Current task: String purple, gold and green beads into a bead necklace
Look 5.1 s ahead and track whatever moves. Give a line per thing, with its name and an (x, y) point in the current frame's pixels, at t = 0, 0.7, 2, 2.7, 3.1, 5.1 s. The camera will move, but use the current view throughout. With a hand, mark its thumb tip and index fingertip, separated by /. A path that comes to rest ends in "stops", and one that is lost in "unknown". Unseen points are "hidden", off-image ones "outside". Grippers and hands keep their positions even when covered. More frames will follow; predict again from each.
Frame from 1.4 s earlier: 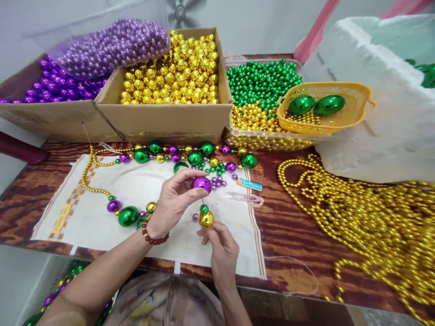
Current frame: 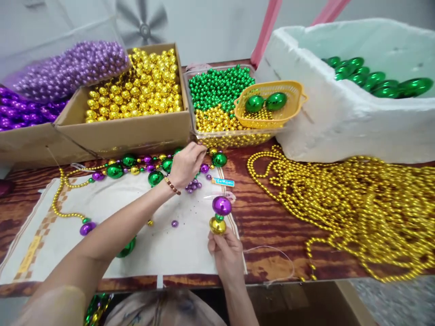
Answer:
long beading needle with thread: (217, 234) (218, 228) (198, 219) (238, 208) (246, 202) hidden
unfinished bead necklace: (125, 246) (125, 246) (125, 246) (125, 246) (125, 246) (131, 224)
large gold bead: (217, 225) (218, 221) (197, 212) (202, 244) (194, 237) (182, 205)
small green bead: (219, 216) (217, 210) (194, 200) (209, 233) (201, 223) hidden
large purple bead: (222, 206) (216, 198) (188, 187) (219, 226) (212, 218) hidden
small gold bead: hidden hidden (187, 177) (231, 217) (226, 213) hidden
left hand: (205, 152)/(208, 152) (223, 120)/(222, 119) (187, 174)/(191, 175) (234, 213)/(235, 219) (232, 210)/(233, 215) (214, 221)/(213, 221)
right hand: (216, 231)/(214, 235) (220, 230)/(215, 236) (198, 224)/(199, 230) (245, 202)/(246, 204) (241, 201)/(241, 202) unknown

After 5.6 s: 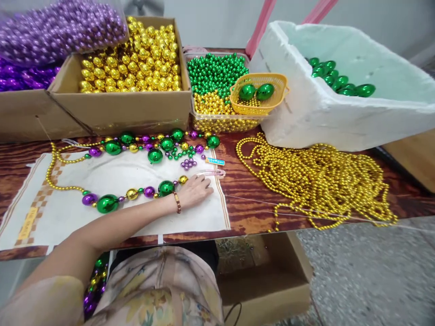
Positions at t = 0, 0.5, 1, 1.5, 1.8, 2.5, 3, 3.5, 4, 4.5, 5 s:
long beading needle with thread: hidden hidden (248, 185) (238, 178) (213, 192) (215, 193) (210, 200) (210, 194) (209, 196) (211, 194) (218, 176)
extra-large green bead: (155, 156) (155, 156) (155, 156) (168, 151) (207, 179) (197, 167) (196, 160) (206, 170) (202, 170) (210, 182) (218, 186)
left hand: (208, 193)/(206, 194) (218, 141)/(212, 138) (185, 133)/(179, 132) (175, 154)/(170, 142) (206, 175)/(205, 172) (195, 164)/(198, 158) (193, 156)/(196, 153) (208, 175)/(204, 157) (205, 171)/(199, 159) (216, 186)/(212, 171) (187, 167)/(191, 167)

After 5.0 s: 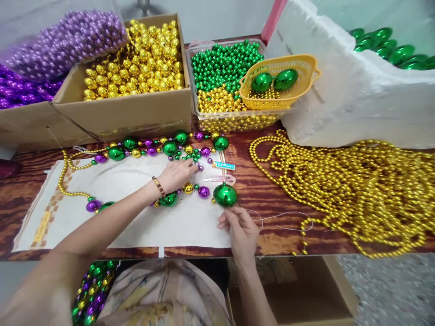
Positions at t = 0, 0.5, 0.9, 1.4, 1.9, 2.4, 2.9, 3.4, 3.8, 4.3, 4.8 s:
long beading needle with thread: (224, 184) (215, 191) (213, 192) (212, 192) (220, 187) (221, 173) (211, 160) (206, 169) (206, 172) (198, 175) (197, 178)
extra-large green bead: (225, 196) (219, 203) (220, 205) (220, 205) (222, 195) (219, 189) (211, 181) stops
small light purple bead: hidden (198, 166) (198, 167) (198, 166) (215, 180) (211, 178) (207, 177) (202, 175) hidden hidden hidden
large gold bead: hidden hidden hidden hidden hidden hidden hidden hidden (184, 92) (178, 140) (176, 141)
left hand: (190, 172)/(195, 172) (197, 165)/(199, 162) (197, 165)/(204, 162) (198, 161)/(200, 165) (218, 173)/(218, 176) (216, 153)/(219, 162) (151, 79)/(159, 83) (166, 93)/(168, 89) (182, 87)/(188, 83) (174, 135)/(177, 138) (171, 135)/(174, 137)
right hand: (227, 209)/(226, 214) (228, 218)/(223, 221) (230, 221)/(225, 223) (230, 222)/(225, 226) (231, 206)/(228, 210) (224, 184)/(220, 176) (213, 170)/(208, 175) (215, 174)/(212, 175) (218, 179)/(213, 175) (209, 190)/(202, 186) (207, 191)/(201, 187)

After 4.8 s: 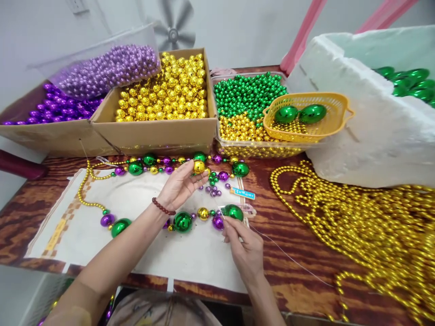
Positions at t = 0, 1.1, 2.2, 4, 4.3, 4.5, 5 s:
long beading needle with thread: (215, 207) (225, 177) (209, 196) hidden hidden (211, 183) (210, 195)
large gold bead: (198, 168) (231, 198) (219, 209) hidden hidden (221, 202) (217, 209)
small light purple bead: hidden hidden (192, 173) hidden hidden (215, 190) hidden
large purple bead: hidden hidden hidden hidden (132, 132) (175, 163) (193, 164)
left hand: (195, 161)/(197, 163) (203, 182)/(206, 172) (191, 171)/(193, 168) (84, 102)/(82, 99) (125, 129)/(133, 124) (173, 160)/(175, 155) (190, 160)/(191, 161)
right hand: (226, 224)/(220, 218) (232, 212)/(226, 211) (227, 221)/(221, 219) unknown

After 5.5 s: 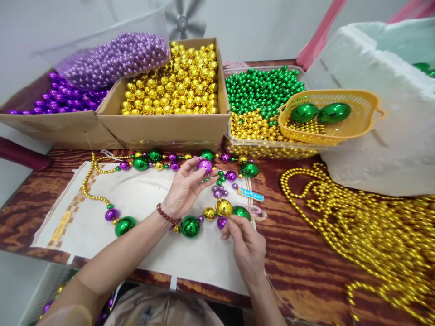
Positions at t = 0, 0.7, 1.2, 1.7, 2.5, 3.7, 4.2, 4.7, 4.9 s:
long beading needle with thread: (217, 193) (215, 194) (242, 206) (243, 206) (217, 175) (225, 198) (223, 193) (219, 178) (219, 164)
large gold bead: (224, 207) (216, 205) (240, 216) (240, 216) (231, 211) (224, 192) (223, 180) (206, 195) (203, 198)
small light purple bead: hidden (212, 191) (234, 204) (233, 204) (224, 196) (220, 178) hidden hidden hidden
large purple bead: (205, 167) (215, 180) (240, 193) (241, 193) (221, 185) (215, 170) (215, 158) (207, 177) (209, 179)
small gold bead: hidden hidden hidden hidden (211, 159) (211, 156) (215, 142) hidden hidden
left hand: (209, 169)/(203, 161) (218, 185)/(213, 172) (259, 148)/(263, 143) (251, 129)/(259, 130) (210, 158)/(216, 153) (210, 143)/(223, 144) (215, 121)/(226, 123) (216, 152)/(222, 161) (221, 155)/(223, 167)
right hand: (229, 220)/(224, 220) (225, 223)/(220, 218) (248, 225)/(241, 229) (251, 227)/(243, 231) (239, 222)/(236, 228) (227, 203)/(230, 207) (228, 203)/(228, 203) (225, 188)/(224, 191) (225, 163)/(222, 164)

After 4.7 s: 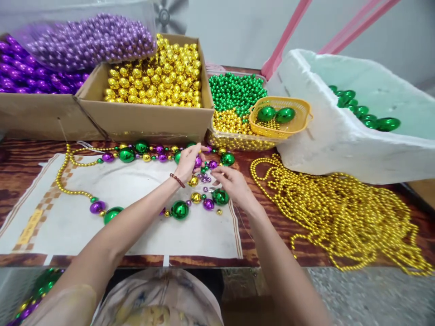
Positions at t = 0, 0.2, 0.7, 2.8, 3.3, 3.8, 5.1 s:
long beading needle with thread: (206, 165) (206, 152) (216, 150) hidden hidden hidden (210, 197)
large gold bead: (194, 181) (192, 183) (191, 182) (210, 190) stops
large purple bead: (197, 163) (199, 164) (196, 169) (194, 190) (191, 188) (195, 193) (195, 193)
extra-large green bead: (266, 113) (266, 113) (266, 113) (266, 113) (266, 113) (266, 113) (192, 149)
left hand: (204, 141)/(208, 150) (208, 144)/(209, 155) (207, 158)/(209, 163) (191, 183)/(194, 183) (185, 182)/(188, 185) (204, 166)/(206, 166) (184, 139)/(197, 144)
right hand: (212, 173)/(210, 176) (211, 152)/(208, 152) (230, 130)/(229, 136) unknown

